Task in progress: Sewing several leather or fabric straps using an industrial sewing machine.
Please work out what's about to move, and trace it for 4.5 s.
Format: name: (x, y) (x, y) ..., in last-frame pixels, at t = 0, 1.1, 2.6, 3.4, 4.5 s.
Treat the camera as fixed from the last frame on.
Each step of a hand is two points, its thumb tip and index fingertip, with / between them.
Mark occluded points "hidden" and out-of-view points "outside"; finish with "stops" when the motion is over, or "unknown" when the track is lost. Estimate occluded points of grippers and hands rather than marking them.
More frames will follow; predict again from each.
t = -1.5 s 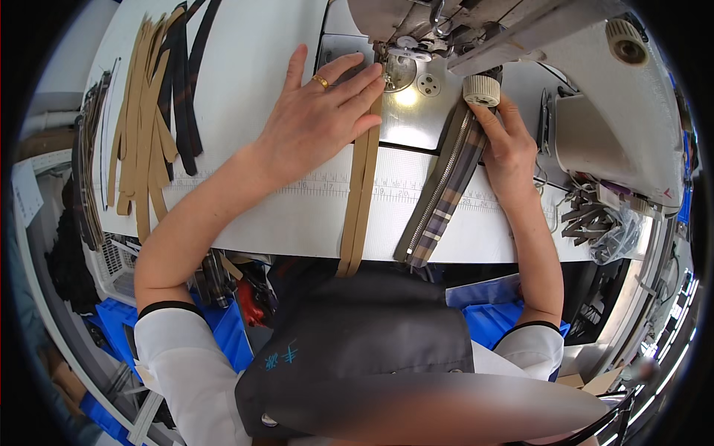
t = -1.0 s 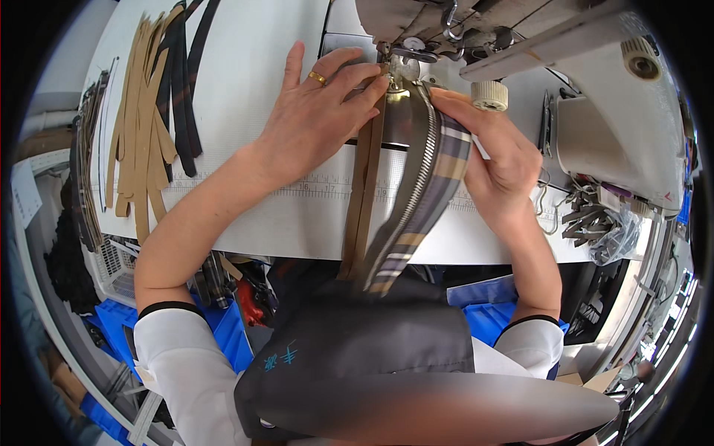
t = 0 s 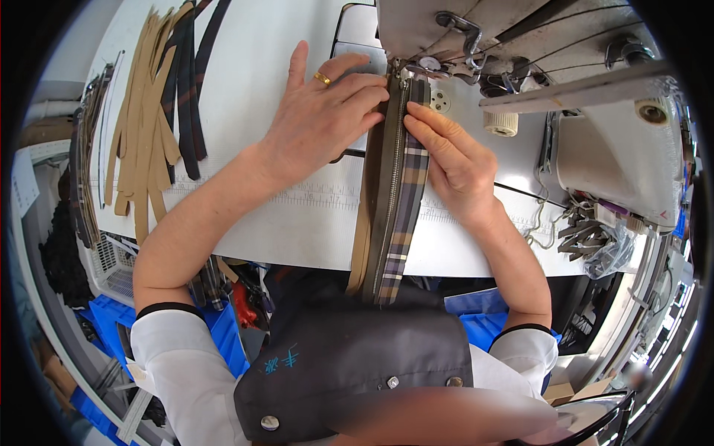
zipper with plaid fabric strip: (399, 187) (392, 190) (392, 197) (382, 203) (384, 196)
tan fabric strip: (367, 192) (365, 187) (372, 184) (349, 243) (356, 233)
dark plaid fabric strip: hidden hidden (246, 132) (347, 210) (357, 187)
left hand: (369, 116)/(381, 95) (368, 116)/(386, 94) (299, 70)/(301, 52) (353, 144)/(390, 110) (359, 118)/(385, 105)
right hand: (437, 144)/(409, 117) (420, 145)/(402, 123) (398, 157)/(402, 120) (387, 161)/(393, 121) (387, 168)/(396, 128)

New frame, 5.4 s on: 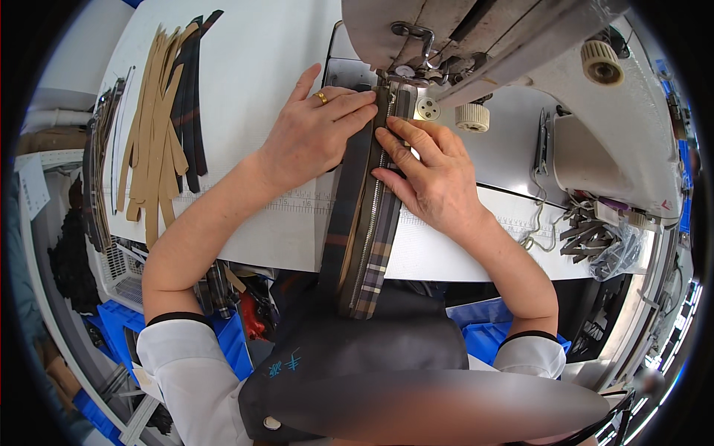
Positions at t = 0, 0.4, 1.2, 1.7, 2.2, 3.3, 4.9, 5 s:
tan fabric strip: (356, 223) (356, 224) (349, 236) (348, 241) (348, 259) hidden hidden hidden
dark plaid fabric strip: (348, 192) (349, 193) (350, 195) (352, 195) (355, 195) (359, 199) stops
left hand: (339, 122)/(368, 109) (340, 121)/(369, 109) (355, 123)/(380, 109) (356, 126)/(379, 112) (349, 127)/(381, 110) (356, 135)/(380, 110) (352, 125)/(386, 106) (353, 124)/(386, 105)
right hand: (383, 174)/(385, 133) (382, 175)/(387, 134) (382, 177)/(386, 137) (381, 176)/(387, 137) (383, 175)/(389, 137) (389, 162)/(399, 113) stops

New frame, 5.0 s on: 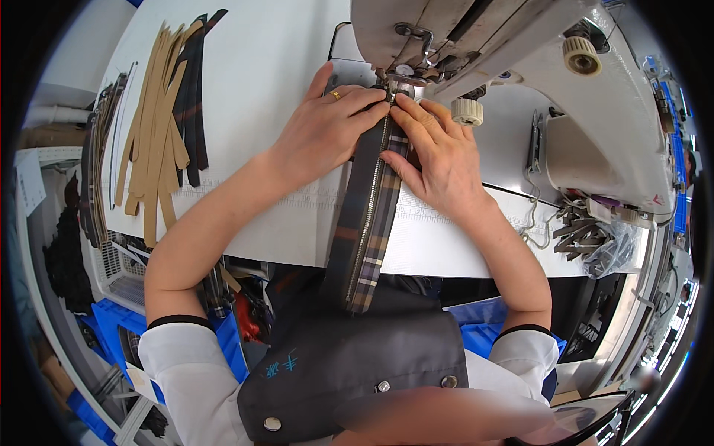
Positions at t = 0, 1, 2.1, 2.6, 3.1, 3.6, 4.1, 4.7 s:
zipper with plaid fabric strip: (380, 198) (381, 199) (381, 199) (382, 195) (383, 190) (383, 188) (384, 185) (388, 183)
dark plaid fabric strip: (358, 196) (357, 198) (358, 198) (359, 193) (360, 188) (361, 185) stops
right hand: (387, 155)/(399, 109) (385, 157)/(400, 108) (386, 153)/(396, 102) (387, 148)/(399, 98) (386, 140)/(400, 94) (420, 121)/(396, 88) (418, 123)/(399, 87) (431, 134)/(412, 106)

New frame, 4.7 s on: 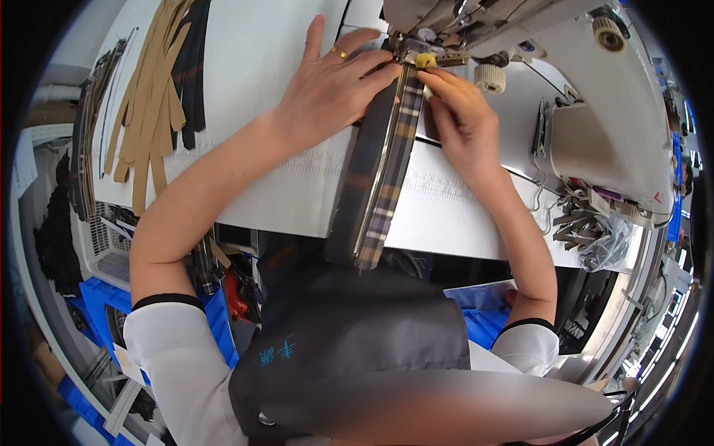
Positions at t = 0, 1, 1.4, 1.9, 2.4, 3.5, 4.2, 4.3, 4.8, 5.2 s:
zipper with plaid fabric strip: (394, 154) (399, 159) (399, 158) (395, 165) (394, 168) (387, 173) (386, 169) (387, 169) (389, 160) (390, 156)
tan fabric strip: hidden (337, 256) (338, 257) (349, 241) (348, 238) hidden hidden hidden hidden hidden
dark plaid fabric strip: (367, 151) (363, 157) (365, 155) (364, 159) (362, 160) (363, 169) (363, 168) (363, 167) (366, 154) (365, 148)
left hand: (367, 88)/(395, 73) (334, 220)/(349, 218) (331, 224)/(349, 218) (336, 222)/(341, 220) (338, 224)/(337, 221) (329, 226)/(349, 221) (323, 222)/(345, 224) (324, 221)/(346, 224) (321, 217)/(344, 223) (320, 216)/(345, 222)
right hand: (440, 108)/(423, 78) (381, 247)/(358, 230) (379, 250)/(366, 234) (373, 253)/(369, 242) (383, 257)/(379, 248) (377, 246)/(377, 225) (368, 257)/(364, 239) (367, 256)/(365, 247) (365, 251)/(364, 252) (357, 252)/(356, 243)

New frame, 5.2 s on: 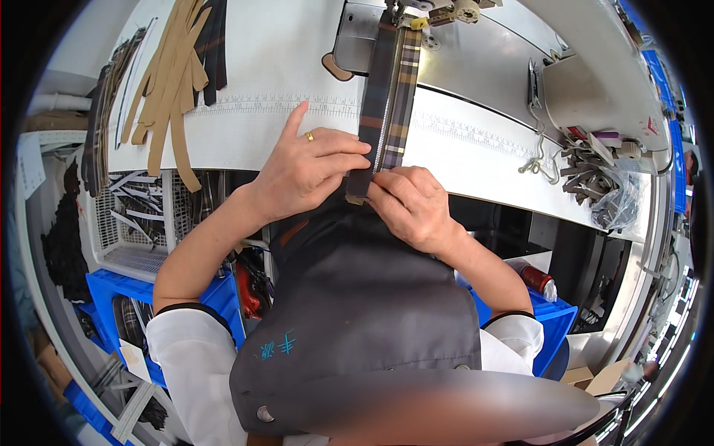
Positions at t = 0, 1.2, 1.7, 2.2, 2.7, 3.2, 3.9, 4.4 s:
zipper with plaid fabric strip: (398, 103) (396, 108) (400, 108) (399, 103) (401, 102) (399, 100) (403, 90) (406, 73)
dark plaid fabric strip: (375, 98) (374, 109) (375, 108) (375, 103) (376, 103) (375, 100) (378, 90) (382, 77)
left hand: (334, 166)/(359, 167) (352, 167)/(356, 161) (356, 119)/(368, 108) (393, 43)/(405, 41) (382, 72)/(384, 50) (373, 75)/(383, 46) (375, 78)/(386, 50) (380, 73)/(388, 49)
right hand: (372, 200)/(371, 186) (391, 185)/(376, 160) (389, 200)/(375, 170) (387, 200)/(375, 168) (387, 205)/(375, 174) (388, 206)/(374, 176) (389, 197)/(376, 160) (396, 176)/(386, 144)

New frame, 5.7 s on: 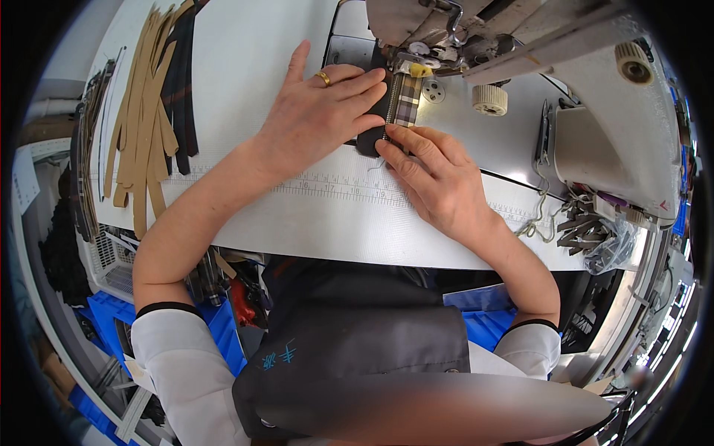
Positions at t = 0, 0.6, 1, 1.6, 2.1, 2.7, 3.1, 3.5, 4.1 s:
zipper with plaid fabric strip: (406, 98) (409, 85) (405, 81) (407, 83) (407, 70) (396, 70) (367, 68) (336, 68) (284, 72)
dark plaid fabric strip: (376, 103) (381, 90) (381, 74) (385, 69) (382, 65) (382, 68) (348, 71) (312, 78) (256, 93)
left hand: (368, 118)/(375, 91) (362, 111)/(376, 88) (364, 99)/(372, 84) (364, 88)/(378, 79) (360, 92)/(378, 85) (364, 81)/(379, 73) (358, 73)/(373, 66) (368, 6)/outside (233, 52)/(241, 31)
right hand: (402, 172)/(386, 145) (406, 133)/(391, 108) (412, 114)/(392, 89) (448, 82)/(434, 86) (410, 109)/(398, 87) (398, 110)/(398, 76) (423, 116)/(419, 86) (444, 121)/(443, 97) (429, 148)/(422, 123)

